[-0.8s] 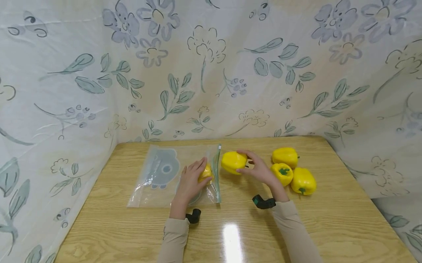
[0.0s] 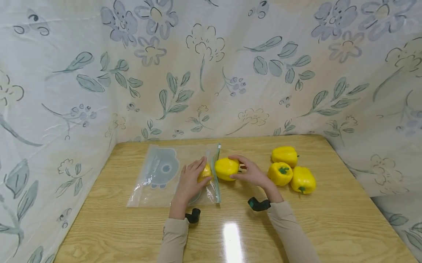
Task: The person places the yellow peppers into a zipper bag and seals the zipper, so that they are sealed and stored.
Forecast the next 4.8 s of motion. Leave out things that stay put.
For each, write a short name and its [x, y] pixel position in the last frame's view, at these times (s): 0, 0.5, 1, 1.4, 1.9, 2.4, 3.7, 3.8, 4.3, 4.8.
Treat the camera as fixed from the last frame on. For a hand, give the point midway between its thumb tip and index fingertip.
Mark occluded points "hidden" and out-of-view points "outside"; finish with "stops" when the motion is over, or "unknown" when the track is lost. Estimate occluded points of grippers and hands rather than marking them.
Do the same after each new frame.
yellow bell pepper: [202, 172] [202, 172] [200, 174] [198, 175] hidden hidden hidden [185, 178] [183, 179] [182, 179]
yellow bell pepper: [227, 169] [225, 169] [221, 168] [219, 168] [217, 169] [215, 169] [209, 170] [209, 170] [206, 170] [205, 171]
right hand: [231, 167] [230, 167] [228, 167] [226, 167] [224, 168] stops

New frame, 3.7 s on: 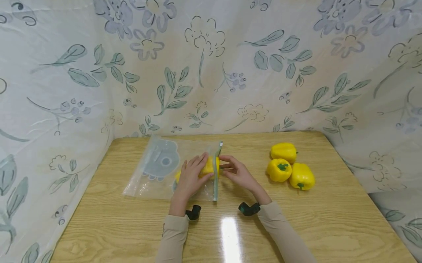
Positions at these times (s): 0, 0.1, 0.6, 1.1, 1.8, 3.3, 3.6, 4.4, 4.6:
right hand: [223, 165] [222, 165] [220, 165] [220, 165] [222, 165] [225, 165] [228, 163] [242, 162] [247, 162]

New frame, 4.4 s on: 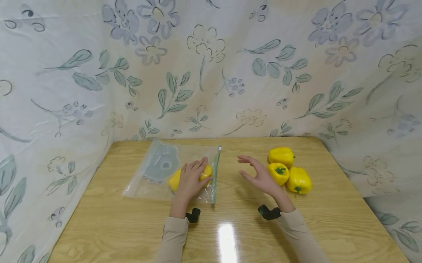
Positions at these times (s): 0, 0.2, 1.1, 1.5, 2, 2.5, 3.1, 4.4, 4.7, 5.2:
yellow bell pepper: [278, 173] [278, 173] [278, 173] [278, 173] [274, 173] [274, 172] [265, 172] [243, 168] [236, 168] [228, 167]
right hand: [241, 165] [246, 165] [268, 168] [270, 170] [271, 172] [270, 173] [262, 170] [242, 165] [237, 164] [229, 164]

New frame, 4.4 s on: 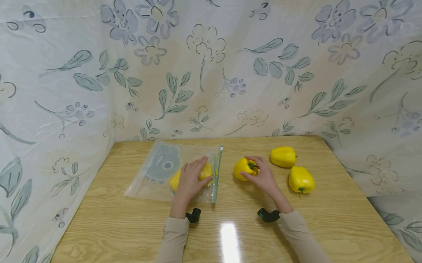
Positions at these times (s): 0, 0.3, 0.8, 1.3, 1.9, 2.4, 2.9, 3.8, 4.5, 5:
yellow bell pepper: [180, 180] [180, 180] [180, 180] [180, 180] [176, 183] [174, 184] stops
yellow bell pepper: [245, 169] [238, 169] [230, 169] [227, 169] [222, 170] [218, 174] stops
right hand: [245, 166] [239, 165] [231, 165] [228, 165] [223, 166] [224, 171] [224, 174] [229, 175] [227, 178] [226, 178]

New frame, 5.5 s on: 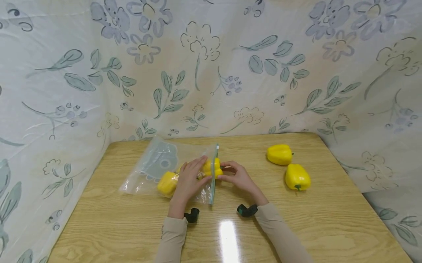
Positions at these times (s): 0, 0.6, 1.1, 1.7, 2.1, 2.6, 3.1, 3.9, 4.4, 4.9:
yellow bell pepper: [212, 169] [209, 169] [207, 169] [204, 173] stops
right hand: [221, 172] [218, 173] [219, 170] [221, 173] [221, 172] [220, 174] [221, 175] [227, 176] [235, 175] [247, 174]

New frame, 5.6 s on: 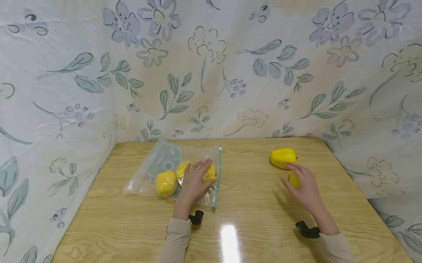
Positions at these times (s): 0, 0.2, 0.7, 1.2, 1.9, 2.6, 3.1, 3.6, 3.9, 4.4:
yellow bell pepper: [300, 180] [300, 180] [300, 180] [301, 180] [278, 172] [253, 165] [247, 161] [241, 164] [234, 166] [228, 170]
right hand: [286, 173] [293, 177] [295, 185] [298, 182] [279, 173] [256, 165] [250, 161] [244, 162] [238, 165] [233, 166]

